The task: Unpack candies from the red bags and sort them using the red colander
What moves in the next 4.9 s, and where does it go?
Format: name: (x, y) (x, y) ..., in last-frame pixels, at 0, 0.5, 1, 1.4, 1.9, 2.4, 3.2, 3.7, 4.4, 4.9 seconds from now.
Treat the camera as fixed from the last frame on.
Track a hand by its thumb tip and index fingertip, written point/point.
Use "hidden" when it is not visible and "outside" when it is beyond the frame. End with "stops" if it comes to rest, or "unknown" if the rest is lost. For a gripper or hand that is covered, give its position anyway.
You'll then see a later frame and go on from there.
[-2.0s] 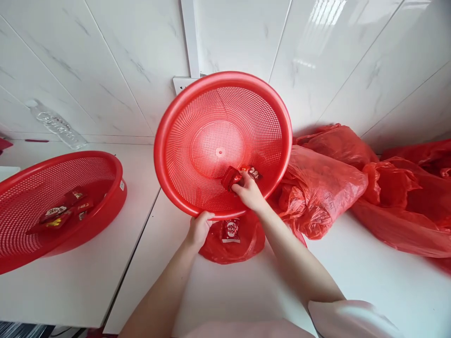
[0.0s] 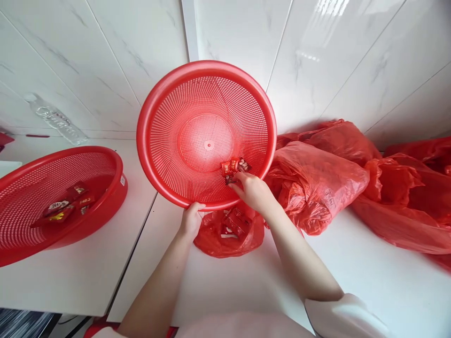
red plastic colander: (206, 136) (227, 136) (206, 136) (212, 138) (216, 140) (212, 139) (222, 138) (213, 138) stops
small dark brown and white candy: (230, 178) (237, 179) (233, 181) (234, 180) (233, 183) (227, 212) (231, 249) stops
small orange-red wrapped candy: (226, 168) (226, 168) (226, 168) (226, 168) (226, 168) (226, 168) (226, 179) (222, 188) (230, 181) (228, 185)
right hand: (231, 186)/(233, 184) (229, 186)/(232, 180) (234, 183)/(231, 175) (237, 170)/(233, 174) (234, 173)/(233, 180) (224, 201)/(230, 210) (227, 184)/(226, 187) (227, 192)/(230, 195) (230, 186)/(229, 176) (228, 188)/(223, 181)

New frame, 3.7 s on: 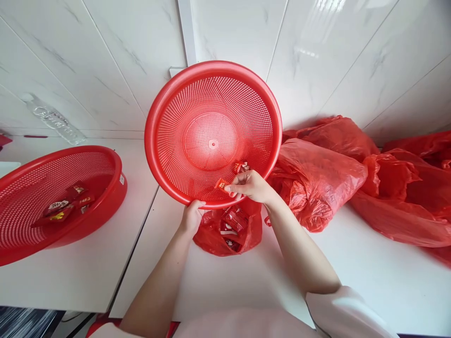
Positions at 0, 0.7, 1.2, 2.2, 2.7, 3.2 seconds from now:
red plastic colander: (213, 136) (212, 137) (213, 137) (225, 139) (217, 136) (217, 137)
small orange-red wrapped candy: (223, 185) (230, 178) (228, 182) (230, 233) stops
small orange-red wrapped candy: (241, 167) (241, 167) (241, 167) (227, 175) (224, 179) (229, 172)
right hand: (228, 189)/(230, 192) (230, 183)/(229, 173) (228, 185)/(223, 179) (227, 178)/(225, 170) (230, 181)/(224, 169) (232, 173)/(230, 164)

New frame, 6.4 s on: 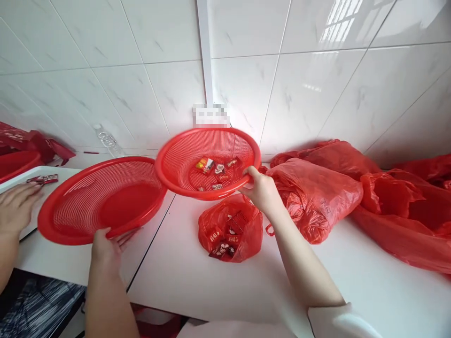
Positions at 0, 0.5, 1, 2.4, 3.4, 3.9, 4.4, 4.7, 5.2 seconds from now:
red plastic colander: (104, 200) (108, 186) stops
red plastic bag of candies: (230, 229) (230, 229) (234, 222) (231, 210) (231, 210) (233, 200) (234, 206) (232, 213) (228, 197)
left hand: (114, 230)/(126, 222) (132, 229)/(133, 226) (206, 227)/(203, 236) (197, 198)/(179, 209) (223, 208)/(195, 171) (216, 177)/(224, 179) unknown
right hand: (239, 186)/(243, 178) (232, 190)/(237, 174) (266, 204)/(261, 199) (291, 163)/(286, 159) (262, 225)/(273, 189) (249, 186)/(245, 181) (233, 197)/(240, 199) (239, 197)/(237, 194) (247, 193)/(257, 202)

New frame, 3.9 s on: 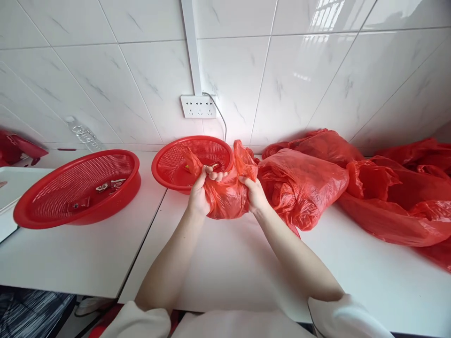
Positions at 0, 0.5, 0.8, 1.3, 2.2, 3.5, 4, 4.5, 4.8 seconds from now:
red plastic bag of candies: (226, 194) (227, 201) (225, 208) (221, 192) (225, 196) (235, 211) (363, 238) outside outside
right hand: (241, 179)/(238, 175) (226, 192)/(233, 193) (232, 192)/(230, 188) (240, 186)/(251, 195) (229, 195)/(225, 172) (234, 216)/(236, 200) (372, 230)/(345, 213) outside (344, 153)/(337, 148)

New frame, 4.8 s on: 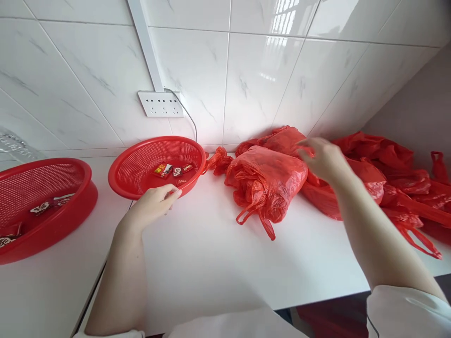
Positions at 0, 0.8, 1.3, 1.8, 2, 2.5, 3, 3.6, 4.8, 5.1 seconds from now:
thin crumpled red plastic bag: (218, 161) (206, 189) (188, 191) (192, 200) (191, 191) (197, 193) (194, 217) (211, 198) (203, 227) (205, 232)
left hand: (181, 193)/(177, 201) (197, 192)/(187, 170) (182, 203)/(174, 204) (192, 194)/(192, 193) (178, 185)/(184, 176) (175, 195)/(185, 183) (184, 194)/(193, 191) (199, 208)/(200, 214) (178, 227)/(177, 223) (195, 235)/(197, 218)
right hand: (300, 152)/(295, 148) (210, 169)/(206, 167) (249, 155)/(242, 148) (202, 186)/(198, 166) (207, 179)/(207, 185) (274, 142)/(263, 138) (210, 195)/(201, 199) (219, 173)/(217, 176) unknown

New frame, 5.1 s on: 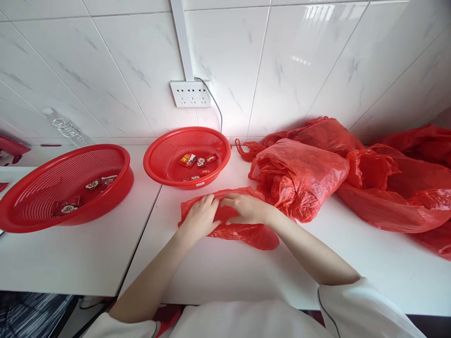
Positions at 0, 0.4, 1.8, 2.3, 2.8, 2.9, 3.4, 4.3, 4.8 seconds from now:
red plastic colander: (187, 158) (187, 158) (218, 142) (193, 140) (186, 139) (187, 139) (182, 138) (184, 138) (210, 139)
thin crumpled red plastic bag: (229, 219) (224, 215) (217, 206) (217, 206) (217, 206) (213, 205) (216, 207) stops
bunch of red and yellow snack packets: (188, 160) (188, 160) (219, 181) (226, 180) hidden hidden hidden (208, 200) (208, 200)
small dark red wrapped candy: hidden hidden hidden hidden (211, 170) (211, 170) (211, 170) (211, 170) (226, 171)
left hand: (217, 221)/(220, 206) (208, 217)/(208, 201) (203, 197)/(203, 198) (191, 191)/(193, 186) (189, 190)/(191, 184) (189, 190)/(191, 184) (187, 189)/(189, 183) (189, 190)/(192, 185) (198, 195)/(198, 186)
right hand: (230, 223)/(220, 207) (248, 225)/(229, 198) (228, 186)/(216, 174) (225, 178)/(221, 174) (222, 203)/(219, 204) (222, 208)/(217, 208) (220, 197)/(224, 193) (227, 181)/(220, 181) (225, 177)/(223, 176)

